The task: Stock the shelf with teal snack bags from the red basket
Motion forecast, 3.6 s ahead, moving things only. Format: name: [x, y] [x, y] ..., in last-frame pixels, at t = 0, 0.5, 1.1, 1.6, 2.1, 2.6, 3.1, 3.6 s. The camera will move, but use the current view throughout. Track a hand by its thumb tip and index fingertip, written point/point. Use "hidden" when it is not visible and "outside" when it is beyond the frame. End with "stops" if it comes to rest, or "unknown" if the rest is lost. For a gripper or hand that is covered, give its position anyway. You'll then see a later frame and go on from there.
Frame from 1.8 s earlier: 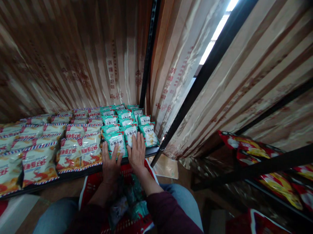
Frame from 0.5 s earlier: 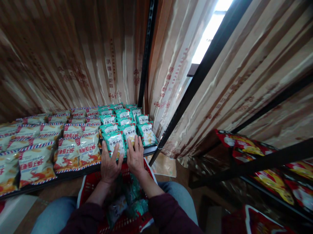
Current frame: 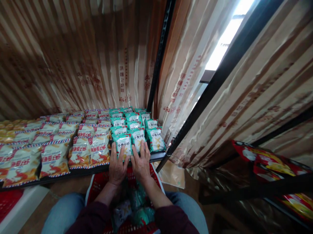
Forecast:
left hand: [128, 156]/[125, 146] [125, 155]/[119, 145] [120, 155]/[116, 145] [121, 157]/[118, 147] [122, 156]/[120, 145] [125, 156]/[124, 145] [129, 163]/[131, 154] [137, 165]/[139, 155]
right hand: [133, 156]/[132, 146] [128, 159]/[129, 146] [122, 153]/[129, 140] [123, 160]/[124, 147] [122, 164]/[125, 151] [129, 166]/[128, 153] [140, 164]/[139, 152] [144, 163]/[144, 152]

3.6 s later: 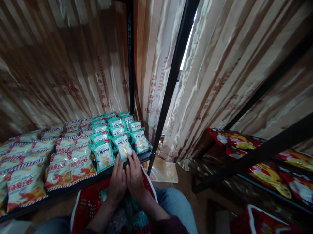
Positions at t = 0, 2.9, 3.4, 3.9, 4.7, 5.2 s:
teal snack bag: [117, 221] [116, 214] [116, 217] [110, 217] [108, 215] [106, 211]
left hand: [123, 170]/[124, 158] [109, 213]/[105, 211] [103, 216]/[104, 211] [101, 225]/[100, 220] [94, 216]/[96, 218] [93, 217]/[95, 218]
right hand: [129, 166]/[128, 155] [122, 210]/[119, 208] [124, 203]/[122, 206] unknown

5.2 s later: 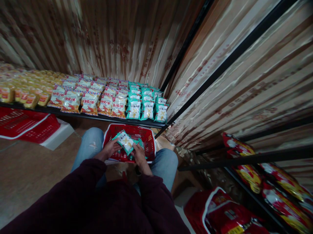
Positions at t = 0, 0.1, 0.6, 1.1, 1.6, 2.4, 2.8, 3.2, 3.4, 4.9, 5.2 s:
teal snack bag: [126, 142] [126, 142] [123, 141] [119, 145] [122, 141] [121, 140] [120, 140] [122, 141] [124, 141] [125, 143] [124, 144]
left hand: [119, 139]/[120, 141] [120, 140]/[120, 141] [117, 138]/[120, 139] [117, 139]/[121, 137] [122, 140]/[126, 138] stops
right hand: [134, 144]/[133, 145] [134, 144]/[133, 145] [129, 148]/[127, 145] [125, 151]/[123, 144] [125, 153]/[123, 144] [120, 154]/[123, 143] [124, 151]/[124, 143] [124, 150]/[126, 142] [124, 149]/[128, 142] [133, 148]/[131, 143] [132, 149]/[130, 144]

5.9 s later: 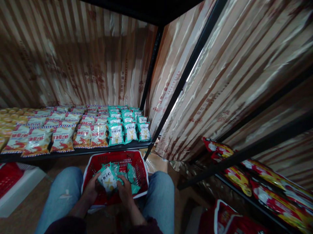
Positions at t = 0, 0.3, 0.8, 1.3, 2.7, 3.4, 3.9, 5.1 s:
teal snack bag: [108, 178] [108, 177] [107, 179] [116, 172] [128, 164] [130, 161] [133, 155] [137, 140]
left hand: [103, 173]/[105, 175] [103, 173]/[105, 174] [103, 170]/[106, 170] [112, 163]/[112, 163] [127, 159]/[125, 160] [129, 154]/[128, 155] [131, 150]/[130, 151] [134, 143]/[129, 136]
right hand: [119, 182]/[116, 177] [119, 181]/[117, 176] [116, 178]/[115, 176] [124, 172]/[123, 171] [136, 166]/[133, 167] [138, 165]/[136, 164] [130, 166]/[138, 157] [135, 148]/[142, 140]

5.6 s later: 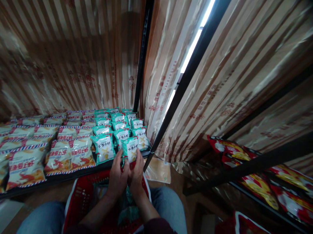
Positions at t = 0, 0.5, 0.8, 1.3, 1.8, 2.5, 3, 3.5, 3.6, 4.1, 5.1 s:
left hand: [126, 160]/[123, 150] [126, 159]/[122, 148] [127, 160]/[122, 149] [127, 160]/[122, 149] [126, 160]/[120, 148] [125, 162]/[126, 150] [127, 160]/[124, 150] [127, 159]/[126, 150] [127, 159]/[126, 150] [129, 159]/[128, 150] [132, 157]/[128, 146]
right hand: [129, 160]/[138, 150] [128, 158]/[138, 148] [129, 161]/[138, 150] [131, 163]/[136, 151] [128, 163]/[135, 150] [131, 161]/[134, 149] [129, 161]/[134, 149] [136, 157]/[141, 146] [137, 155]/[142, 145] [137, 151]/[140, 141] [140, 150]/[142, 140]

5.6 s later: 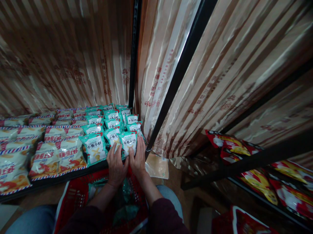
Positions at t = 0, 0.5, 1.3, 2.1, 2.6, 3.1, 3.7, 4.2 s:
teal snack bag: [129, 143] [131, 141] [136, 141] stops
teal snack bag: [126, 215] [126, 215] [126, 215] [126, 215] [126, 215] [126, 215] [126, 215] [111, 217]
left hand: [127, 155]/[122, 145] [127, 153]/[125, 144] [130, 153]/[131, 146] [133, 154]/[135, 146] [133, 157]/[134, 147] [123, 179]/[127, 166] [112, 223]/[114, 221] [107, 207]/[108, 202]
right hand: [132, 149]/[138, 137] [131, 154]/[135, 142] [135, 158]/[138, 145] [136, 158]/[140, 145] [136, 159]/[140, 147] [123, 179]/[120, 165] [118, 214]/[121, 206] [115, 194]/[116, 197]

